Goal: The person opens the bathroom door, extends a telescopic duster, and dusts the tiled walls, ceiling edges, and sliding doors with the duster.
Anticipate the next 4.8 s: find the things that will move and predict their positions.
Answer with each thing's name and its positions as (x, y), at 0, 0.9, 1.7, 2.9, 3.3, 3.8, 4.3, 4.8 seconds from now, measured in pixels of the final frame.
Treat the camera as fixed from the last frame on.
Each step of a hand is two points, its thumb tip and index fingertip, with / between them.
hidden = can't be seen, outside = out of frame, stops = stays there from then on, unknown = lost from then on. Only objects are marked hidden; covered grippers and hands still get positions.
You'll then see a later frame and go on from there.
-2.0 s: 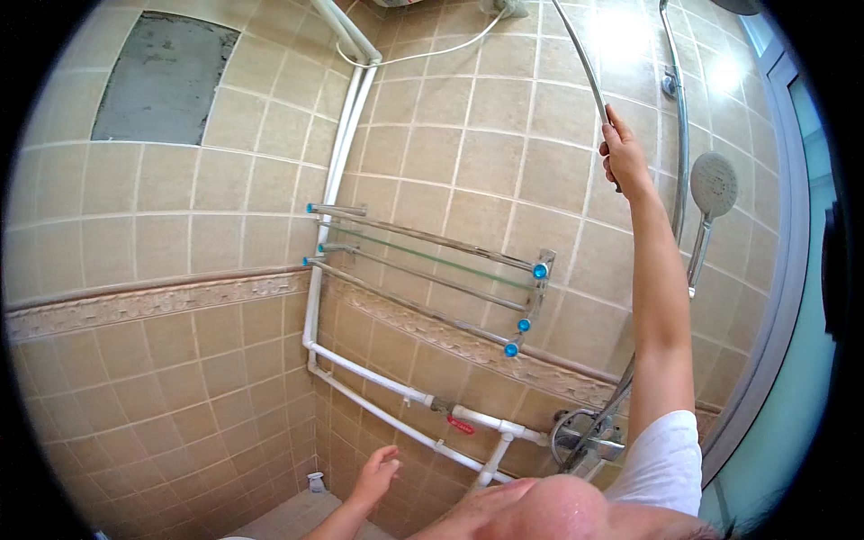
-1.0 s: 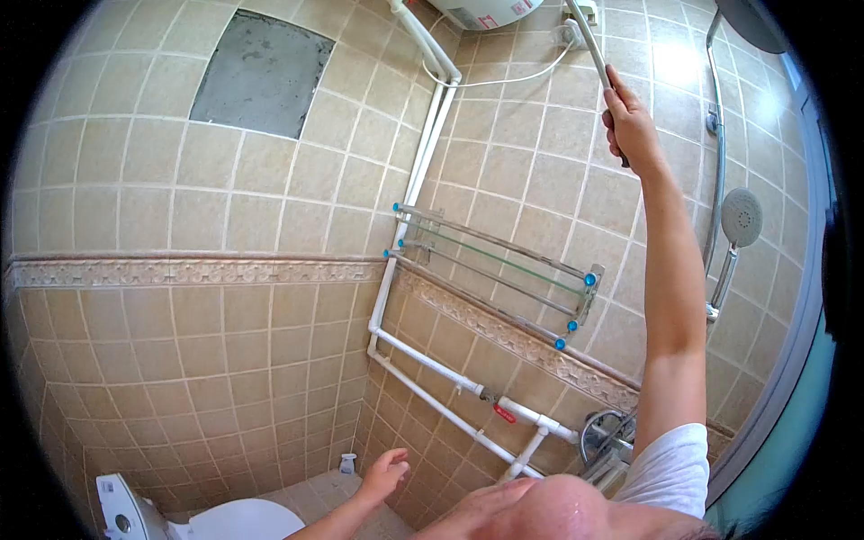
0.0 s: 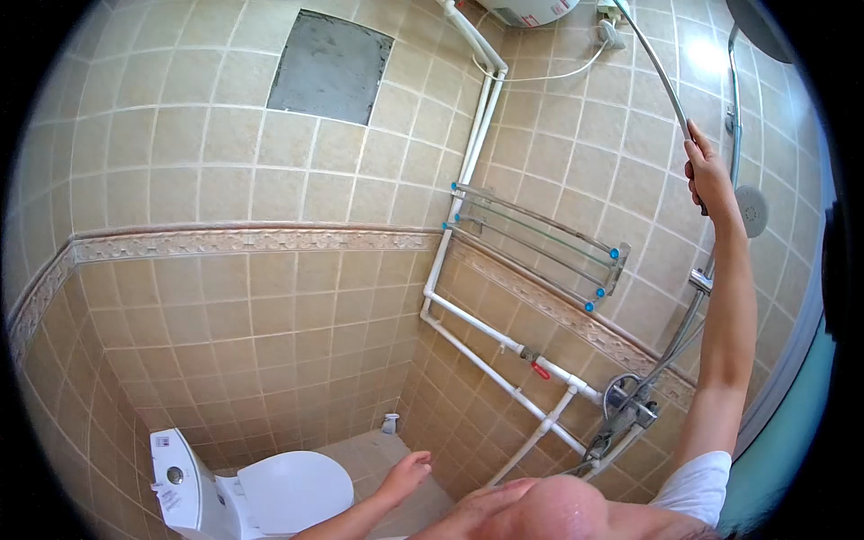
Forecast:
telescopic duster with fluffy grey head: (653, 57) outside (632, 23) (422, 6) (296, 57) (165, 166) (116, 96) (117, 73)
left hand: (427, 466)/(427, 454) (348, 468)/(351, 454) (371, 474)/(372, 461) (306, 490)/(307, 476) (259, 395)/(267, 376) (242, 330)/(257, 326) (126, 204)/(134, 203) (116, 180)/(117, 170)
right hand: (686, 142)/(686, 122) (631, 36)/(628, 9) (687, 144)/(687, 123) (427, 184)/(447, 136) (316, 317)/(330, 265) (261, 388)/(256, 351) (297, 403)/(290, 380) (255, 394)/(248, 382)

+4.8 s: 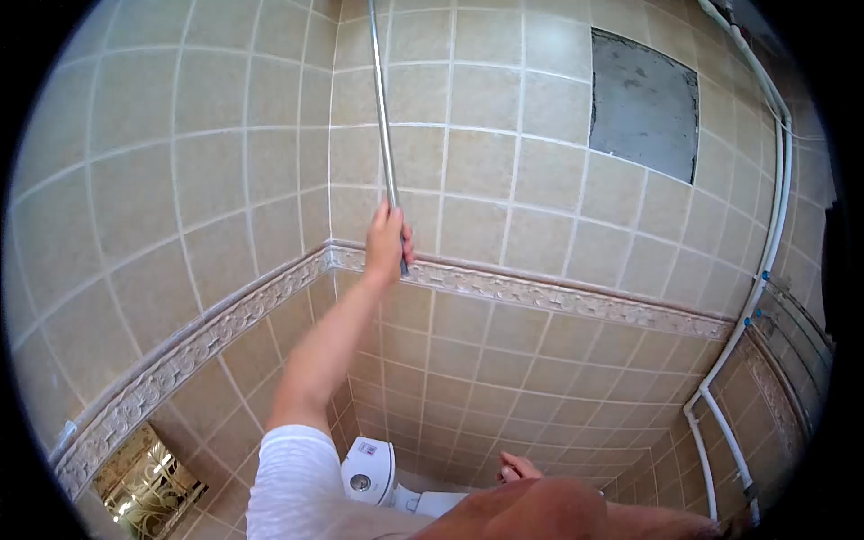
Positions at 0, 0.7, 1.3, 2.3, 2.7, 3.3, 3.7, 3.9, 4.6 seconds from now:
telescopic duster with fluffy grey head: (379, 81) (471, 10) (395, 15) (437, 32) (443, 40) (408, 131) (498, 139) (567, 158) (495, 142)
left hand: (400, 208)/(399, 193) (471, 87)/(459, 75) (385, 81)/(375, 71) (453, 122)/(450, 113) (439, 193)/(442, 179) (446, 278)/(450, 284) (510, 315)/(509, 322) (536, 339)/(530, 337) (456, 322)/(453, 317)
right hand: (507, 469)/(506, 454) (513, 461)/(516, 447) (530, 470)/(534, 458) (465, 144)/(487, 101) (432, 136)/(465, 109) (423, 228)/(439, 198) (495, 264)/(515, 235) (533, 286)/(557, 261) (455, 270)/(481, 246)

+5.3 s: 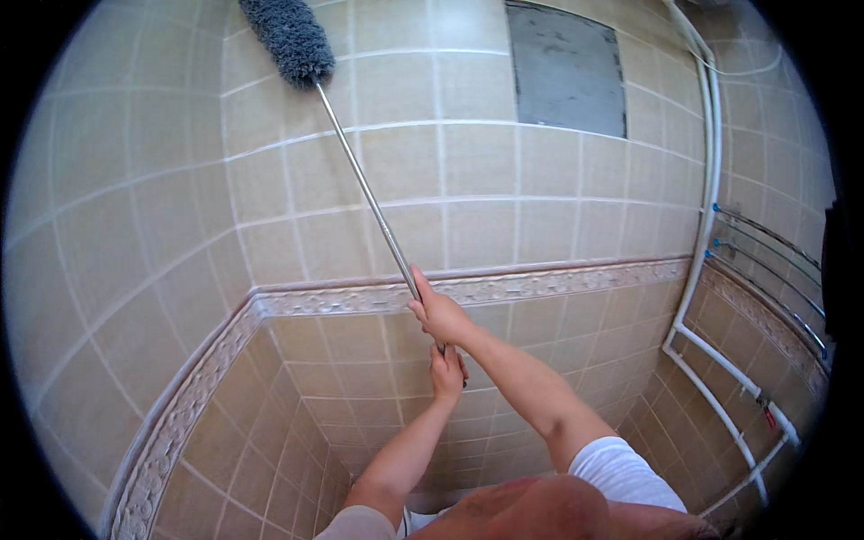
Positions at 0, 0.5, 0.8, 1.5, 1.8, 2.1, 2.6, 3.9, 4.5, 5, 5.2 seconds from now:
telescopic duster with fluffy grey head: (356, 165) (551, 148) (614, 148) (671, 204) (661, 248) (655, 266) (576, 194) (322, 257) (473, 228) (439, 231) (378, 197)
left hand: (449, 342)/(451, 346) (569, 327)/(566, 331) (619, 311)/(611, 314) (636, 350)/(629, 351) (601, 406)/(592, 407) (579, 427)/(571, 426) (536, 392)/(531, 390) (445, 416)/(444, 417) (539, 418)/(530, 414) (520, 452)/(509, 443) (487, 470)/(481, 462)
right hand: (410, 305)/(418, 267) (562, 282)/(570, 253) (617, 264)/(622, 242) (643, 306)/(647, 292) (614, 362)/(617, 351) (594, 380)/(603, 365) (539, 338)/(551, 316) (406, 391)/(407, 369) (519, 389)/(516, 386) (509, 409)/(497, 413) (454, 414)/(439, 393)

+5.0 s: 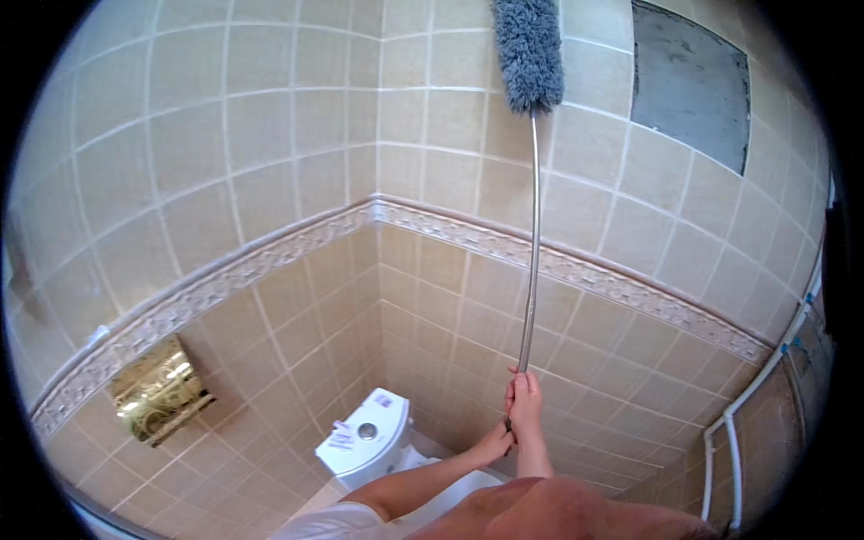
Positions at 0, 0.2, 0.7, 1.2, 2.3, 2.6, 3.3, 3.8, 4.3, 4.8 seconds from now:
telescopic duster with fluffy grey head: (536, 196) (478, 145) (336, 107) (289, 35) outside outside (210, 43) (155, 69) (330, 105) (240, 78)
left hand: (515, 430)/(514, 419) (470, 416)/(473, 409) (290, 337)/(291, 314) (167, 208)/(158, 184) (150, 204)/(150, 174) unknown
right hand: (520, 373)/(509, 372) (461, 335)/(464, 316) (319, 282)/(340, 250) (274, 160)/(296, 126) (273, 24)/outside (321, 27)/(338, 7) (217, 147)/(230, 112) (207, 204)/(208, 163) (296, 241)/(308, 224) (226, 266)/(239, 238)

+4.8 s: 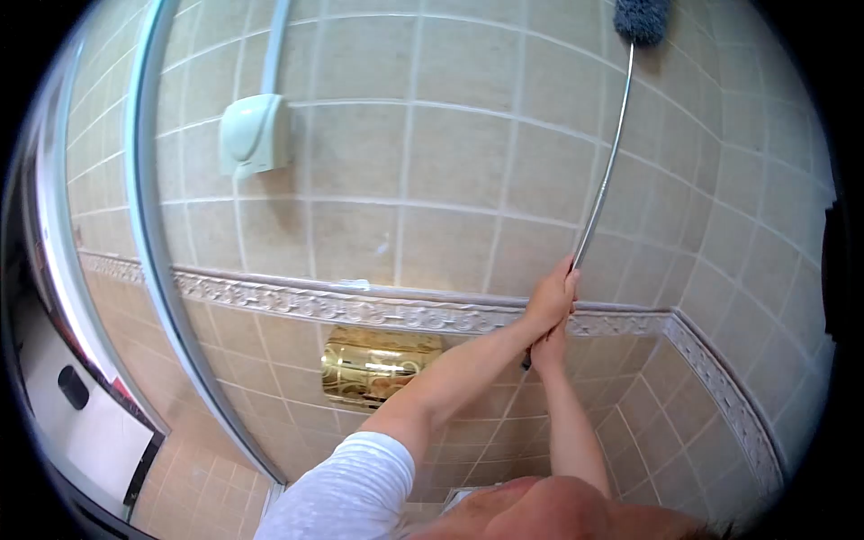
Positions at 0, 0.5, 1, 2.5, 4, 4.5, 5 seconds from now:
telescopic duster with fluffy grey head: (618, 132) (390, 79) (456, 121) (737, 373) hidden hidden hidden
left hand: (577, 272)/(575, 257) (446, 218)/(447, 204) (508, 294)/(508, 276) (652, 527)/(660, 525) unknown
right hand: (538, 313)/(560, 292) (454, 278)/(462, 235) (504, 343)/(517, 307) outside unknown

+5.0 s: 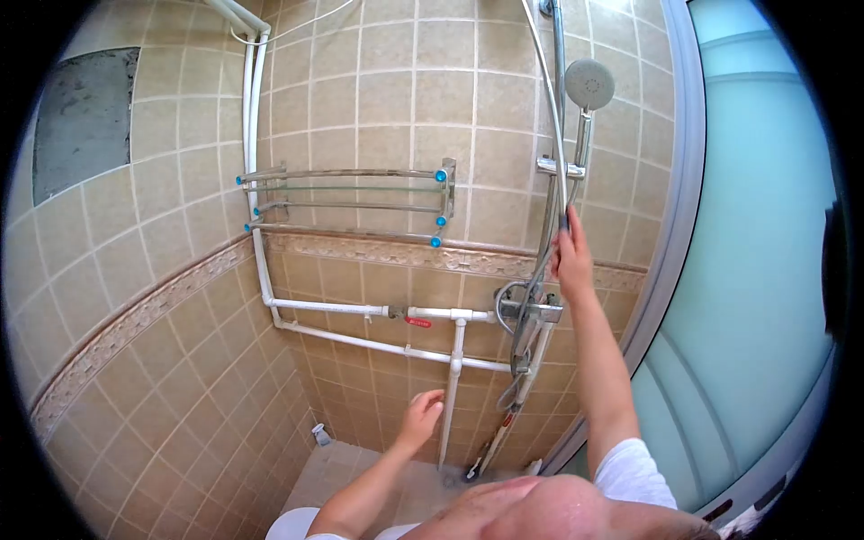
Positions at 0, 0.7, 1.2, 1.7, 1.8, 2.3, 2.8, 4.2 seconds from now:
telescopic duster with fluffy grey head: (544, 74) (487, 51) (524, 33) (482, 71) (483, 96) (619, 182) (651, 154) (783, 141)
left hand: (436, 404)/(438, 391) (383, 419)/(389, 415) (389, 395)/(396, 393) (396, 400)/(404, 399) (397, 403)/(404, 403) (445, 423)/(454, 424) (485, 419)/(492, 420) (770, 217)/(767, 184)
right hand: (561, 234)/(568, 208) (502, 144)/(509, 122) (547, 145)/(542, 147) (509, 210)/(490, 213) (512, 266)/(491, 268) (563, 416)/(541, 420) (641, 308)/(626, 315) (751, 263)/(732, 273)

